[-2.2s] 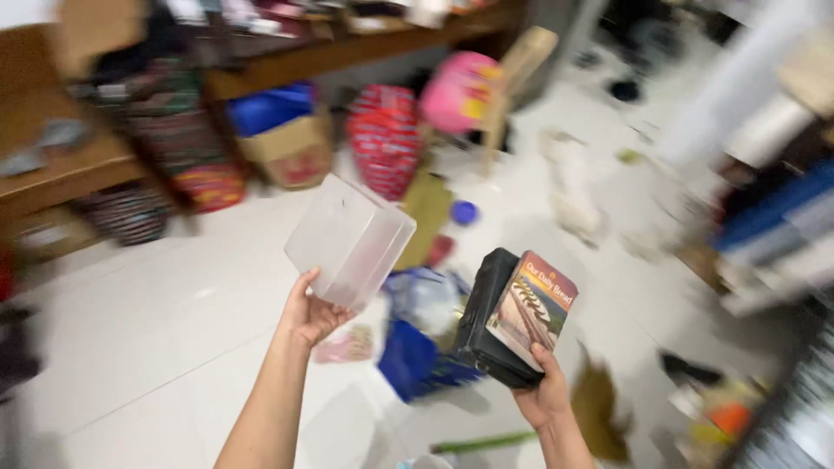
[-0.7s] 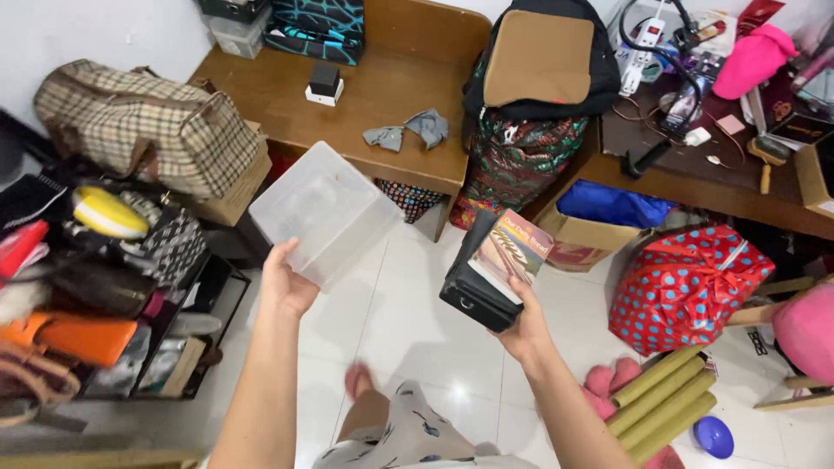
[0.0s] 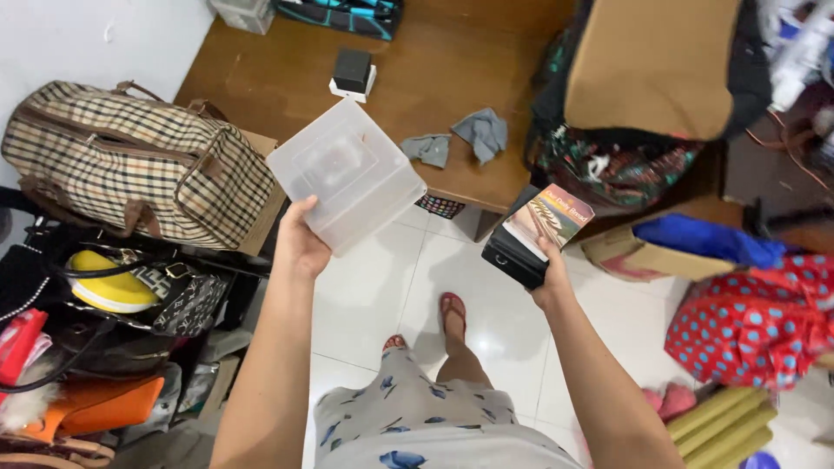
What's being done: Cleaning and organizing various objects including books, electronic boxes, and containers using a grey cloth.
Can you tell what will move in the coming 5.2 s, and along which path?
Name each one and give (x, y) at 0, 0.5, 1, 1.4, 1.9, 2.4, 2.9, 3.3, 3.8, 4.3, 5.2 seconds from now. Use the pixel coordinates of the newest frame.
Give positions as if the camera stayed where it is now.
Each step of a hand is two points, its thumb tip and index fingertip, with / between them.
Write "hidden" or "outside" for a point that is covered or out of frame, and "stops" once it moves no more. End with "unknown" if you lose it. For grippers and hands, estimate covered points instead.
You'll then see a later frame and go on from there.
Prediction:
clear plastic container: (345, 176) (321, 168) (312, 158) (304, 160) (301, 166) (271, 150) (282, 159) (282, 162) (303, 187) (314, 189) (304, 230)
Our Daily Bread booklet: (549, 220) (508, 158) (503, 158) (503, 128) stops
black Holy Bible: (521, 244) (488, 187) hidden hidden hidden hidden hidden hidden hidden hidden hidden
black rectangular case: (511, 254) (484, 207) (487, 197) (492, 161) stops
grey cloth: (426, 150) (426, 150) (426, 150) (404, 130) (402, 150) (322, 186) (386, 132) (340, 171) (382, 114) (369, 86) (284, 150)
left hand: (312, 199)/(326, 189) (305, 192)/(297, 191) (279, 174)/(280, 187) (256, 175)/(272, 187) (237, 192)/(273, 194) (201, 168)/(234, 160) (165, 180)/(219, 166) (164, 193)/(217, 161) (206, 213)/(253, 188) (222, 215)/(244, 236) (208, 217)/(245, 224)
right hand: (543, 240)/(534, 244) (504, 182)/(507, 181) (500, 182)/(509, 180) (431, 147)/(424, 130) (414, 159)/(407, 151) (353, 180)/(324, 165) (403, 132)/(392, 104) (368, 185)/(361, 154) (385, 132)/(404, 123) (386, 108)/(389, 65) (320, 155)/(310, 142)

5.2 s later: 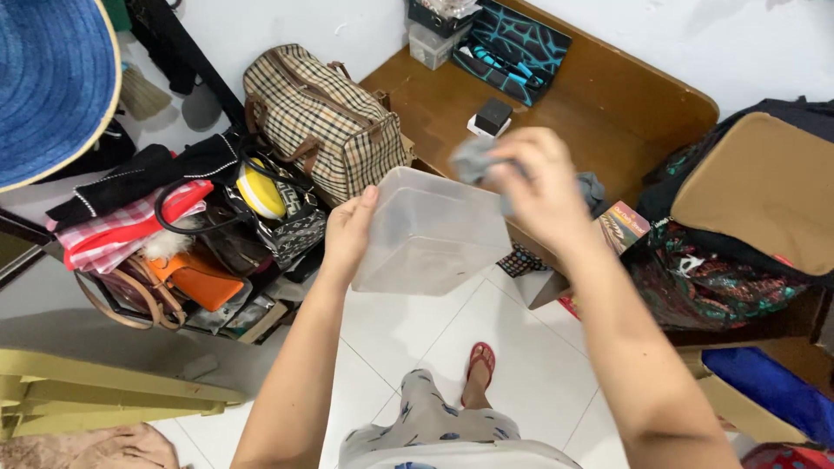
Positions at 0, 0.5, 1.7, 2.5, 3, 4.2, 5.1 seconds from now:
clear plastic container: (430, 234) (432, 233) (473, 213) (446, 238) (515, 236) (431, 205) (459, 217)
grey cloth: (477, 162) (512, 194) (561, 182) (512, 201) (503, 216) (556, 205) (537, 214)
left hand: (369, 192)/(387, 210) (353, 197)/(385, 196) (388, 168)/(408, 205) (378, 191)/(398, 198) (413, 201)/(432, 218) (351, 190)/(379, 181) (415, 224)/(404, 201)
right hand: (493, 177)/(492, 165) (513, 188)/(508, 187) (557, 156)/(577, 154) (516, 165)/(507, 176) (416, 203)/(439, 204) (574, 170)/(564, 181) (541, 199)/(560, 196)

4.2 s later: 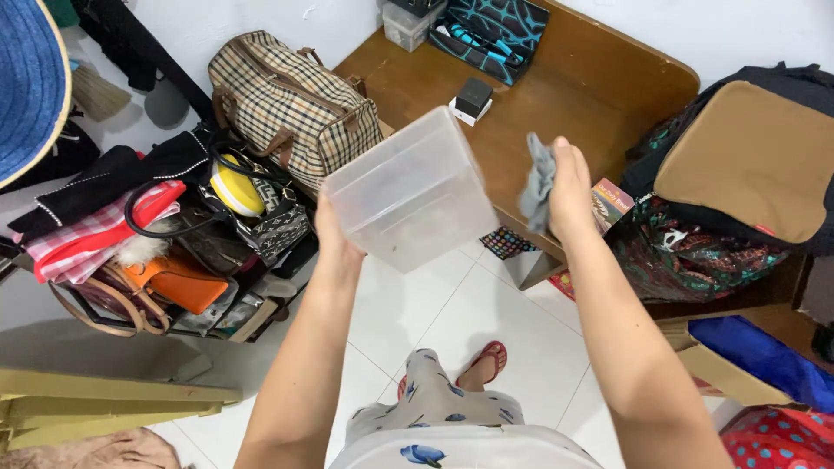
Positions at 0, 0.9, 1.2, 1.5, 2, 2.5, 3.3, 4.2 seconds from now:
clear plastic container: (410, 190) (440, 201) (449, 201) (475, 189) (497, 222) (463, 199) (431, 177) (447, 193)
grey cloth: (537, 182) (516, 193) (487, 191) (458, 209) (448, 207) (432, 267) (446, 213) hidden
left hand: (325, 180)/(354, 169) (394, 211)/(382, 188) (411, 215)/(376, 161) (428, 223)/(389, 157) (428, 238)/(415, 163) (408, 214)/(382, 145) (392, 170)/(368, 105) (439, 203)/(415, 143)
right hand: (553, 145)/(543, 157) (519, 178)/(539, 173) (489, 180)/(511, 148) (469, 203)/(482, 164) (435, 239)/(423, 221) (427, 287)/(425, 282) (451, 250)/(432, 233) (474, 235)/(456, 203)

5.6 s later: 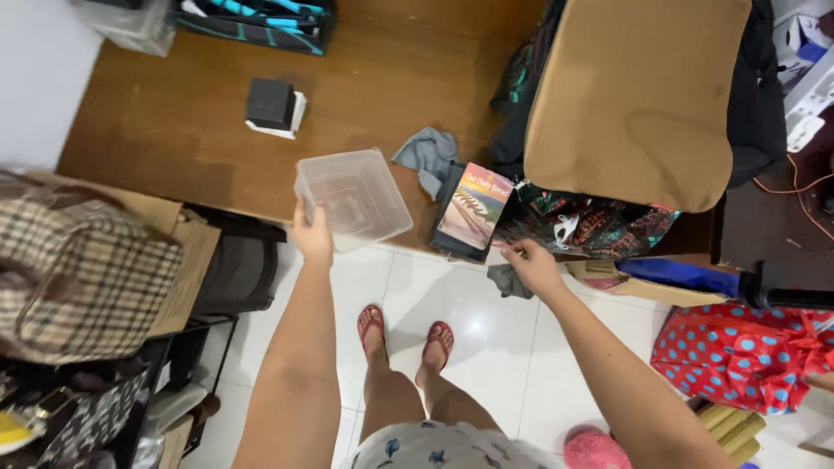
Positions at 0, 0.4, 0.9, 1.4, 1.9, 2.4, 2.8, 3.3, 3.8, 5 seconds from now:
Our Daily Bread booklet: (474, 206) (474, 206) (476, 213) (465, 224) (461, 244) (319, 307) (179, 439) (126, 468) (151, 413) outside
grey cloth: (509, 280) (505, 280) (481, 280) (491, 242) (464, 291) (242, 359) (205, 390) outside outside outside
left hand: (321, 205)/(302, 196) (404, 215)/(396, 194) (453, 234)/(441, 222) (426, 226)/(436, 215) (367, 266)/(393, 247) (200, 347)/(245, 325) (27, 464)/(103, 425) outside/(61, 415) outside/(130, 391) outside
right hand: (502, 254)/(512, 252) (499, 258)/(506, 246) (483, 255)/(484, 246) (491, 259)/(502, 249) (402, 312)/(367, 292) (257, 402)/(201, 388) (229, 373)/(161, 337) outside/(76, 457) outside outside/(182, 462)

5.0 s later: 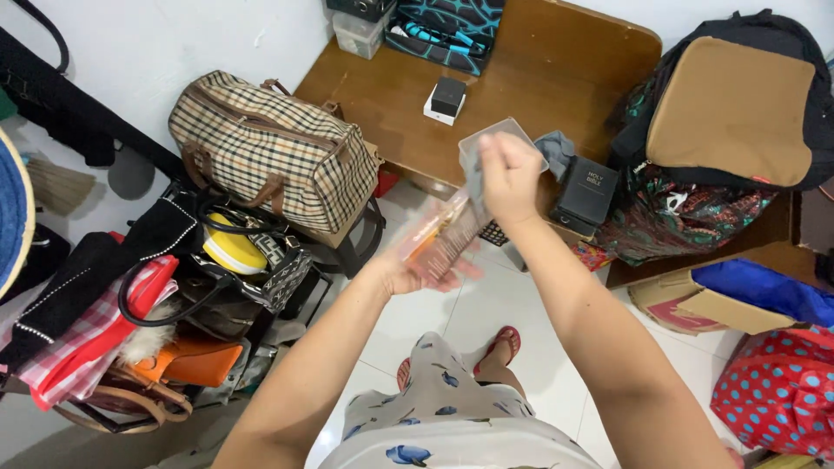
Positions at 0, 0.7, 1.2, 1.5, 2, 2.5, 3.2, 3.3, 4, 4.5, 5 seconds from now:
Our Daily Bread booklet: (443, 238) (447, 251) (514, 184) (500, 130) (488, 129) (494, 124) stops
black Holy Bible: (589, 189) (589, 189) (589, 189) (589, 189) (589, 189) (589, 189) (581, 203) (578, 206) (607, 156) (664, 103) (677, 142)
grey cloth: (477, 176) (463, 214) (551, 204) (587, 179) (597, 218) (599, 230) (576, 255) (572, 257) (604, 123) (667, 97) (760, 175)
left hand: (432, 201)/(472, 237) (437, 189)/(437, 210) (493, 182)/(488, 173) (490, 128)/(482, 118) (481, 125)/(478, 117) (492, 122)/(488, 97) (557, 222)/(547, 211) (560, 226)/(545, 220) (556, 137)/(555, 139) (632, 73)/(632, 88) (665, 86)/(662, 88)
right hand: (479, 144)/(486, 163) (455, 197)/(465, 152) (586, 164)/(571, 166) (614, 164)/(613, 159) (614, 205)/(615, 201) (620, 213)/(620, 214) (585, 231)/(595, 236) (581, 232)/(590, 239) (587, 132)/(590, 117) (623, 116)/(656, 82) (756, 156)/(754, 161)

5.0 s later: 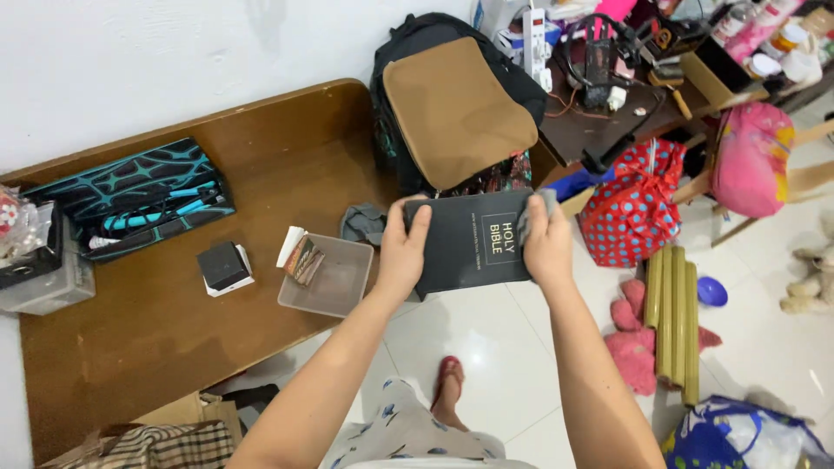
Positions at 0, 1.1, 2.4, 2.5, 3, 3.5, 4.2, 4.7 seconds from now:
black Holy Bible: (472, 241) (490, 217) (459, 211) (460, 225) (318, 268) (318, 294) (306, 292) (302, 293)
grey cloth: (537, 212) (470, 297) (514, 216) (524, 211) (470, 270) (464, 312) (450, 329) (444, 302)
left hand: (425, 211)/(419, 200) (503, 257)/(500, 209) (475, 239)/(458, 222) (456, 244)/(447, 233) (322, 284)/(304, 284) (313, 303)/(295, 302) (325, 297)/(264, 297) (370, 304)/(328, 300)
right hand: (524, 205)/(522, 199) (499, 274)/(514, 239) (536, 219)/(561, 193) (539, 219)/(546, 202) (474, 255)/(476, 249) (465, 298)/(470, 301) (443, 299)/(447, 304) (452, 273)/(437, 287)

